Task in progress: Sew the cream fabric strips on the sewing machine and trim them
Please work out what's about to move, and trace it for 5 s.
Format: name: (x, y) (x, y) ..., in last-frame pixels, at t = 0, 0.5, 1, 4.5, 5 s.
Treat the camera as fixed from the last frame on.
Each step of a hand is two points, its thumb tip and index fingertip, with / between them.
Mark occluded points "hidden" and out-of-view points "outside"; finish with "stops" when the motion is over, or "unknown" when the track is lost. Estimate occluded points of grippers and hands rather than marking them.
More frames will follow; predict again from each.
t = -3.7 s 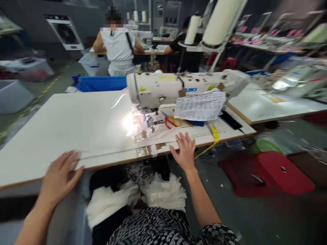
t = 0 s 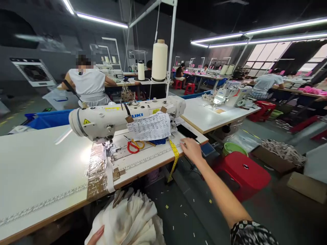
white paper label: hidden (177, 124) (171, 157) hidden hidden
right hand: (182, 144)/(180, 142) (178, 127)/(177, 127) (178, 168)/(178, 167) (190, 128)/(191, 129) unknown

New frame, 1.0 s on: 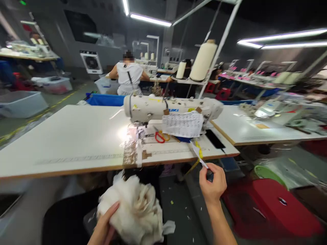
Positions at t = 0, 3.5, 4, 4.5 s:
bundle of cream fabric strips: (133, 208) hidden hidden (58, 241)
white paper label: (198, 154) hidden hidden outside
right hand: (204, 167)/(205, 166) (219, 135)/(220, 136) unknown

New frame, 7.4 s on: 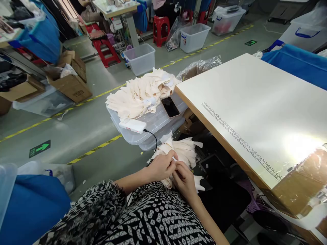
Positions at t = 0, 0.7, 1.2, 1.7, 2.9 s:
bundle of cream fabric strips: (178, 155) (176, 159) (176, 158) (174, 160) (169, 162)
white power bank with cable: (133, 125) (133, 125) (133, 125) (133, 125) (100, 190)
left hand: (173, 162)/(177, 160) (157, 158)/(161, 157) (172, 165)/(171, 167) (169, 162)/(168, 169) (117, 181)/(122, 175)
right hand: (172, 169)/(169, 171) (179, 176)/(177, 178) (173, 179)/(166, 174) (178, 170)/(173, 170) (171, 168)/(173, 151)

